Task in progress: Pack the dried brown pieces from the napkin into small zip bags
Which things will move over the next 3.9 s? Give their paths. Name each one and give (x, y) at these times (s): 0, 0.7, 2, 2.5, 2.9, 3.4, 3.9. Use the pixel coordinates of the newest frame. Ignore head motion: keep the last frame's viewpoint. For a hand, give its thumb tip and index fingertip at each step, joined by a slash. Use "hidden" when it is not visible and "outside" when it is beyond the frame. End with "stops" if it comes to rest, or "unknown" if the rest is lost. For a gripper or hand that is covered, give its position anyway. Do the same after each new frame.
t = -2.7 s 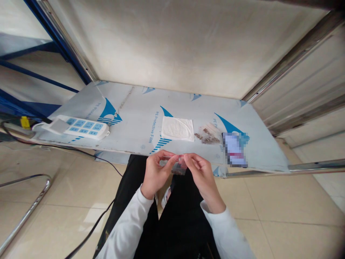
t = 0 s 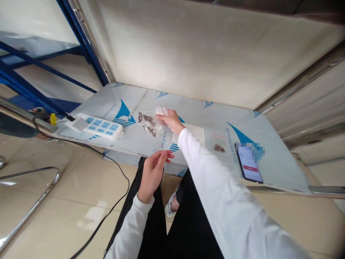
white paper napkin: (196, 135) (196, 135) (182, 132) (192, 141) (194, 144) stops
small clear zip bag: (161, 113) (157, 128) hidden hidden hidden hidden hidden
small clear zip bag: (219, 145) (220, 144) (152, 126) (156, 125) (156, 125) (159, 128) (156, 134)
left hand: (168, 151)/(173, 152) (176, 156)/(179, 157) (162, 135)/(163, 126) (178, 144)/(180, 135) (167, 135)/(165, 125) (159, 131)/(158, 130) (154, 141)/(153, 142)
right hand: (156, 115)/(160, 115) (220, 139)/(219, 138) (187, 125)/(186, 119) (191, 150)/(199, 143) (194, 147)/(202, 138) (165, 125)/(166, 128) (161, 126)/(163, 127)

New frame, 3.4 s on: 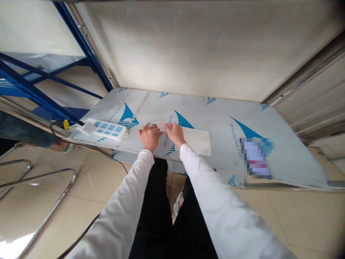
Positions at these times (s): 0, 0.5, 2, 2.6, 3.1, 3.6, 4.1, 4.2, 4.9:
small clear zip bag: (160, 127) (158, 133) (195, 147) (193, 154) (193, 166) (199, 181) (204, 200) (202, 198) (215, 183)
left hand: (160, 131)/(160, 130) (157, 140)/(155, 141) (195, 139)/(192, 140) (196, 146)/(195, 151) (190, 156)/(190, 159) (198, 165)/(195, 173) (199, 178)/(197, 185) (202, 180)/(198, 186) (208, 172)/(208, 176)
right hand: (166, 124)/(167, 127) (162, 125)/(164, 126) (194, 146)/(189, 141) (194, 153)/(189, 151) (191, 165)/(189, 162) (199, 175)/(192, 171) (199, 186)/(190, 185) (201, 186)/(192, 185) (212, 177)/(206, 177)

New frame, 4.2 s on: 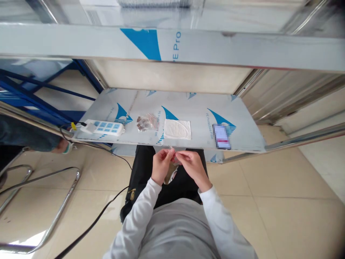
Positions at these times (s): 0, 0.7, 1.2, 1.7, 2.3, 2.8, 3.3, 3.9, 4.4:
small clear zip bag: (174, 157) (183, 152) (181, 146) (177, 130) (176, 127) (178, 128) (179, 127) (161, 126) (128, 141)
left hand: (175, 149)/(175, 154) (182, 146)/(182, 149) (179, 143)/(177, 145) (172, 127)/(173, 132) (172, 120)/(173, 120) (178, 119)/(179, 119) (179, 119)/(180, 121) (165, 119)/(164, 121) (127, 139)/(129, 140)
right hand: (176, 153)/(172, 155) (183, 149)/(181, 150) (185, 144)/(180, 144) (180, 131)/(179, 125) (178, 126)/(178, 127) (178, 125)/(179, 126) (179, 126)/(178, 127) (176, 126)/(174, 128) (147, 124)/(149, 123)

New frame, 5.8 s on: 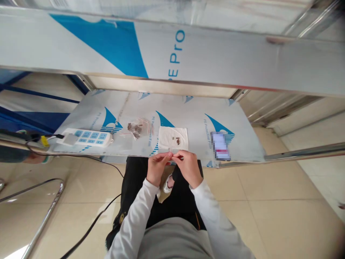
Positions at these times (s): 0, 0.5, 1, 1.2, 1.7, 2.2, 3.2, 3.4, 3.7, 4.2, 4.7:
small clear zip bag: (170, 156) (174, 161) (173, 162) (174, 158) (176, 134) (170, 134) (124, 139) stops
small clear zip bag: hidden hidden hidden hidden hidden hidden hidden (140, 125) (144, 134) (175, 168) (167, 172)
left hand: (171, 153)/(172, 154) (169, 161)/(168, 163) (170, 158)/(169, 155) (170, 154)/(171, 151) (152, 156)/(151, 159) (149, 160)/(148, 162) (131, 166)/(133, 167) (131, 167)/(133, 168) (135, 158)/(135, 155) (168, 165)/(167, 165) (170, 172)/(169, 172)
right hand: (173, 155)/(171, 160) (182, 156)/(179, 159) (170, 173)/(169, 153) (170, 167)/(171, 152) (175, 139)/(172, 136) (166, 137)/(168, 136) (136, 129)/(138, 125) (137, 125)/(139, 123) (140, 124)/(146, 128) (168, 179)/(168, 170) (171, 177)/(166, 175)

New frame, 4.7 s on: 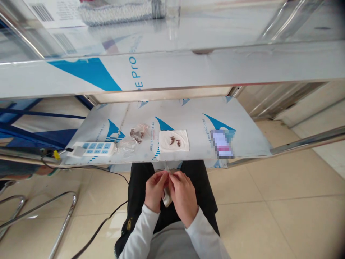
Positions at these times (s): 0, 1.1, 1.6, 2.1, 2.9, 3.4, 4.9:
small clear zip bag: (167, 173) (168, 174) (170, 167) (170, 171) (173, 158) (175, 150) (147, 150)
left hand: (169, 173)/(169, 174) (169, 171)/(168, 171) (171, 159)/(169, 158) (172, 163)/(170, 164) (169, 154)/(168, 154) (173, 146)/(172, 147) (143, 149)/(145, 151)
right hand: (171, 179)/(167, 177) (168, 176)/(166, 178) (172, 164)/(168, 162) (173, 166)/(170, 168) (171, 165)/(169, 151) (172, 159)/(173, 152) (151, 154)/(150, 138)

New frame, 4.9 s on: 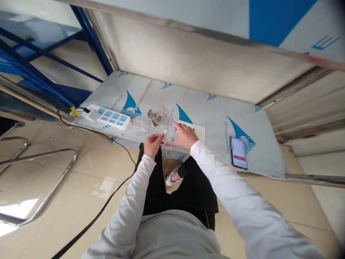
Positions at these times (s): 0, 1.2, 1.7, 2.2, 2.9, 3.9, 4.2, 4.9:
small clear zip bag: (167, 135) (142, 125) (142, 125) (142, 125) (142, 125) (142, 125) (142, 125) hidden
small clear zip bag: hidden (184, 144) (200, 163) (198, 161) (196, 160) (196, 129) (193, 129) (141, 122)
left hand: (163, 133)/(162, 136) (183, 140)/(180, 139) (201, 153)/(197, 153) (202, 157)/(197, 156) (194, 160)/(192, 160) (157, 139)/(152, 132) (154, 136)/(148, 129) (149, 141)/(143, 134)
right hand: (169, 141)/(172, 124) (183, 139)/(182, 141) (199, 164)/(200, 159) (202, 164)/(201, 158) (203, 162)/(201, 160) (197, 133)/(197, 129) (195, 130)/(193, 129) (139, 120)/(147, 105)

